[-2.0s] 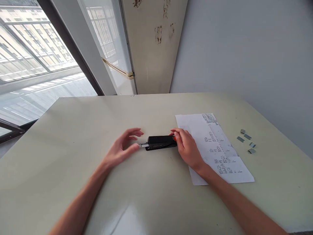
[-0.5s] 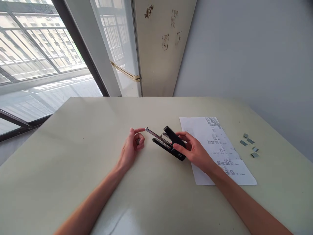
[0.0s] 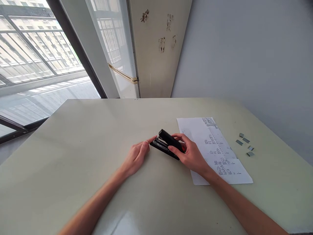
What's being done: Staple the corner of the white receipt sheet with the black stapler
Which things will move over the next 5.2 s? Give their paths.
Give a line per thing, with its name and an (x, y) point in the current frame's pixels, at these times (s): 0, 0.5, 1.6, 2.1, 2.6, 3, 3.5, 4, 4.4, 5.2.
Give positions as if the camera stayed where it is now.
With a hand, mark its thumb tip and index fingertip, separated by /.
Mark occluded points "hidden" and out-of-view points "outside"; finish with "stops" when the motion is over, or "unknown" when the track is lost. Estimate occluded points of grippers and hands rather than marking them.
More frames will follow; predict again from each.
black stapler: (169, 144) (166, 137) (138, 117) stops
white receipt sheet: (212, 149) (212, 149) (212, 149) (212, 149) (212, 149) (212, 149) (206, 145) (186, 155) (176, 162) (156, 174)
small staple strip: (137, 144) (139, 145) (141, 147) (194, 142) (239, 133) (237, 134) stops
left hand: (150, 142)/(158, 142) (133, 133)/(142, 134) (132, 134)/(147, 133) (137, 134)/(154, 138) (136, 133)/(150, 135) (138, 134)/(150, 135) (140, 134)/(151, 136) (156, 143)/(158, 146) (165, 155)/(165, 147) (142, 170)/(145, 154)
right hand: (169, 146)/(170, 138) (167, 140)/(167, 133) (142, 151)/(139, 148) (197, 146)/(194, 142) (240, 135)/(240, 132) (235, 139)/(232, 138) (219, 146)/(214, 144) (201, 155)/(195, 154) (191, 161)/(183, 161) (185, 167)/(180, 170)

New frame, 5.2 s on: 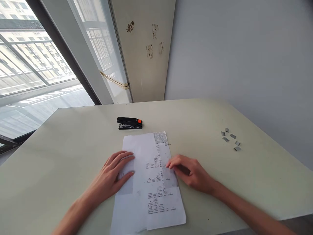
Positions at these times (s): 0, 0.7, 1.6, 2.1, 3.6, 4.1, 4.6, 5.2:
white receipt sheet: (147, 178) (125, 179) (125, 176) (125, 177) (124, 174) stops
left hand: (133, 174)/(136, 159) (107, 172)/(110, 156) (111, 148)/(112, 137) (111, 147)/(108, 136) (110, 147)/(112, 139) (108, 136)/(109, 130) (131, 125)/(130, 119) (133, 122)/(132, 118)
right hand: (175, 168)/(170, 171) (171, 145)/(168, 147) (170, 145)/(167, 148) (170, 145)/(167, 148) (171, 146)/(168, 149) stops

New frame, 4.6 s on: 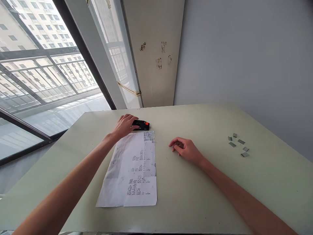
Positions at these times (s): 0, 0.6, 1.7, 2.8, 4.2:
black stapler: (139, 125) (142, 122) (179, 147) (180, 147) (183, 144)
left hand: (139, 125)/(139, 120) (141, 123)/(140, 120) (166, 149)/(162, 137) (168, 153)/(170, 147) (162, 152)/(162, 148)
right hand: (174, 146)/(171, 148) (174, 146)/(170, 148) (182, 133)/(181, 137) (185, 133)/(181, 136) (181, 147)/(181, 141)

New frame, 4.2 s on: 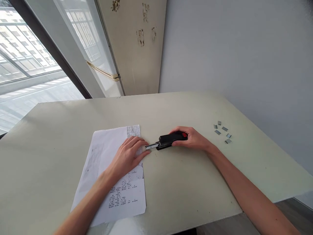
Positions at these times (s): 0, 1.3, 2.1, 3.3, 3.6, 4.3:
black stapler: (172, 139) (166, 143) (169, 142) (135, 112) (130, 114) (146, 116)
left hand: (150, 152)/(149, 146) (146, 156)/(146, 148) (147, 153)/(147, 151) (131, 153)/(133, 147) stops
right hand: (171, 144)/(170, 136) (112, 119)/(106, 119) (174, 138)/(169, 136) (135, 115)/(137, 109) (131, 118)/(133, 109) (150, 120)/(150, 115)

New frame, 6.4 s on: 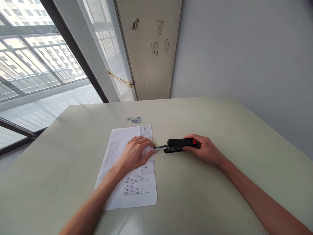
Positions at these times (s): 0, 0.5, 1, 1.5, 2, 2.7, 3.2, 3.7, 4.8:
white receipt sheet: (129, 166) (129, 166) (129, 166) (129, 166) (129, 166) (129, 166) (129, 166) (129, 166) (131, 177)
small staple strip: (129, 119) (129, 119) (128, 118) (157, 145) (159, 147) (159, 148) hidden hidden hidden
left hand: (157, 150)/(155, 150) (137, 124)/(133, 117) (128, 117)/(128, 115) (157, 145)/(161, 138) (161, 148)/(163, 144) (162, 150)/(161, 146) (161, 150)/(159, 148) (168, 158)/(165, 155) (142, 139)/(135, 131)
right hand: (182, 147)/(182, 143) (183, 148)/(183, 144) (183, 148)/(183, 143) (184, 148)/(184, 144) (184, 148)/(184, 144) (184, 148)/(184, 144) (184, 148)/(184, 144) (186, 151)/(182, 146) (185, 152)/(182, 147)

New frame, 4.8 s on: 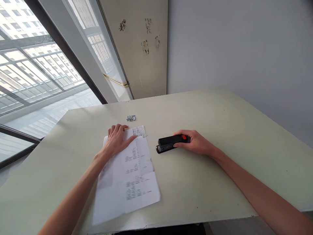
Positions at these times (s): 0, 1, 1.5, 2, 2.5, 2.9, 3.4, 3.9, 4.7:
black stapler: (173, 142) (174, 143) (168, 145) (163, 146) stops
white receipt sheet: (126, 172) (135, 190) (136, 190) (139, 189) stops
left hand: (136, 136)/(129, 129) (146, 142)/(145, 136) (158, 178)/(164, 161) (160, 174)/(164, 158) stops
right hand: (174, 145)/(173, 141) (173, 146)/(173, 142) (157, 129)/(158, 134) (155, 133)/(156, 140) (156, 135)/(155, 139) stops

